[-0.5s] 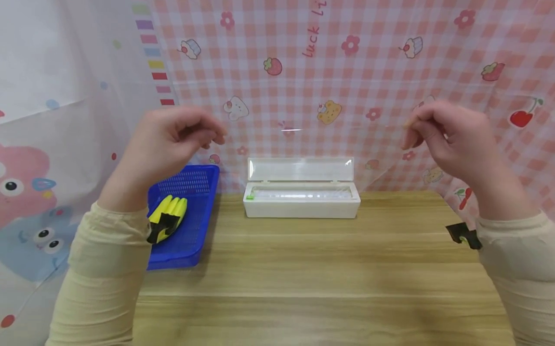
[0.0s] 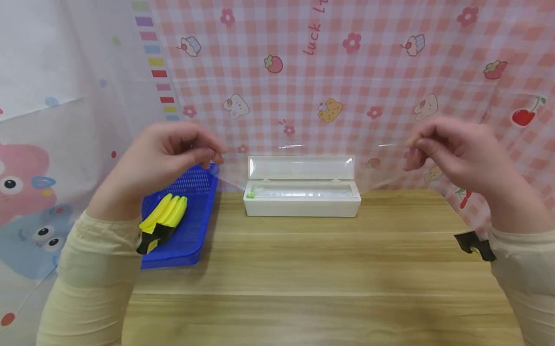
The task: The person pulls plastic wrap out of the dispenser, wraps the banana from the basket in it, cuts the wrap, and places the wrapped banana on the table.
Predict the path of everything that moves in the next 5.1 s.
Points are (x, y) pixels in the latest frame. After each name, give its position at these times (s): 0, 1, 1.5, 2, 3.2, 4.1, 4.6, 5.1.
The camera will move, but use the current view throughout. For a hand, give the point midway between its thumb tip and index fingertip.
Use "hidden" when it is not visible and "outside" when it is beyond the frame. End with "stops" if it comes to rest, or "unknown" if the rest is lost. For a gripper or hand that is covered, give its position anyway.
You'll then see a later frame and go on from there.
clear plastic wrap sheet: (307, 171) (308, 212) (309, 224) (308, 246) (306, 267) (305, 273) (305, 272) (305, 277)
left hand: (220, 153) (221, 216) (222, 243) (226, 283) (242, 320) (245, 325) stops
right hand: (404, 147) (407, 207) (403, 235) (387, 275) (367, 321) (368, 329) (366, 333) (364, 335)

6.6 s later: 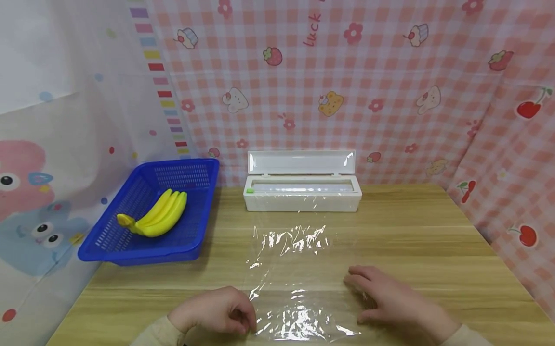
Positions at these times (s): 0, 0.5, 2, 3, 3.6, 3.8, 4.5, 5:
left hand: (249, 324) (248, 323) (213, 225) (163, 206) (149, 202) (147, 206) (143, 211) (142, 219)
right hand: (345, 292) (348, 302) stops

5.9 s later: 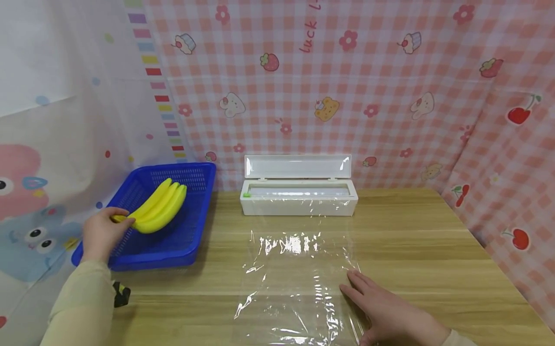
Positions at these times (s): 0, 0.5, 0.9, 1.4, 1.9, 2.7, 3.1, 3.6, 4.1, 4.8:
yellow banana bunch: (159, 209) (159, 205) (165, 199) (180, 192) (203, 189) (240, 199) (261, 211) (286, 231) (298, 241) (304, 247)
left hand: (136, 215) (136, 213) (140, 207) (154, 199) (175, 195) (210, 201) (231, 209) (257, 223) (270, 231) (277, 234)

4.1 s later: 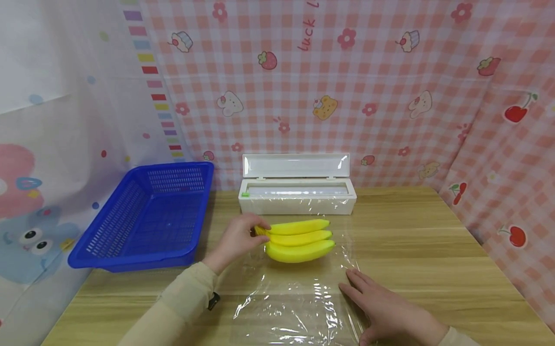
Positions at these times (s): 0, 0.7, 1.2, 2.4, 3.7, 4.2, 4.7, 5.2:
yellow banana bunch: (297, 240) (303, 247) (304, 250) stops
left hand: (269, 231) (276, 234) (276, 236) (273, 231) (250, 299) (246, 322) (243, 330) (241, 328)
right hand: (344, 308) (344, 307) (343, 308) (344, 306) (360, 329) (359, 337) (358, 338) (363, 338)

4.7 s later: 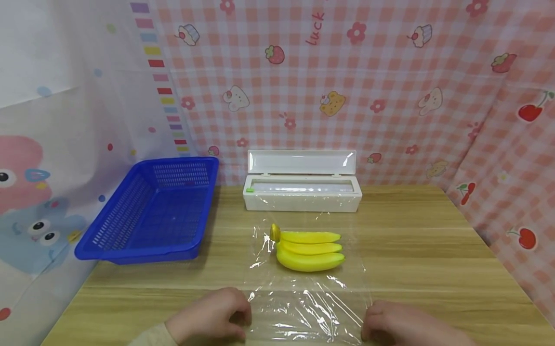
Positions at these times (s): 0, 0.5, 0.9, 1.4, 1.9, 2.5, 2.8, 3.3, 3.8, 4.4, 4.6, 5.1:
clear plastic wrap sheet: (307, 277) (307, 277) (307, 276) (308, 275) (308, 272) (308, 261) (308, 257) (308, 253) (309, 251) (310, 247) stops
left hand: (246, 325) (244, 323) (243, 317) (240, 304) (240, 294) (241, 278) (242, 270) (243, 265) (245, 262) (245, 256) (244, 254) (244, 242)
right hand: (362, 336) (367, 337) (367, 330) (370, 317) (370, 305) (375, 289) (376, 283) (375, 278) (374, 274) (379, 268) (379, 266) (379, 254)

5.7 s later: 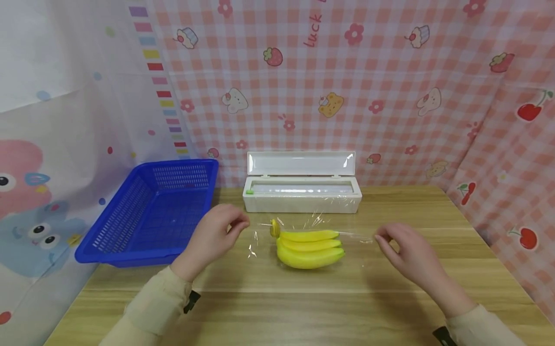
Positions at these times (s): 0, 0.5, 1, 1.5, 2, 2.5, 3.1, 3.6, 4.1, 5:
left hand: (248, 221) (248, 213) (248, 209) (249, 207) (251, 205) (250, 209) (251, 215) (252, 220) (250, 220) (243, 207)
right hand: (371, 236) (364, 228) (359, 221) (355, 213) (352, 211) (348, 213) (343, 222) (341, 230) (342, 230) (347, 221)

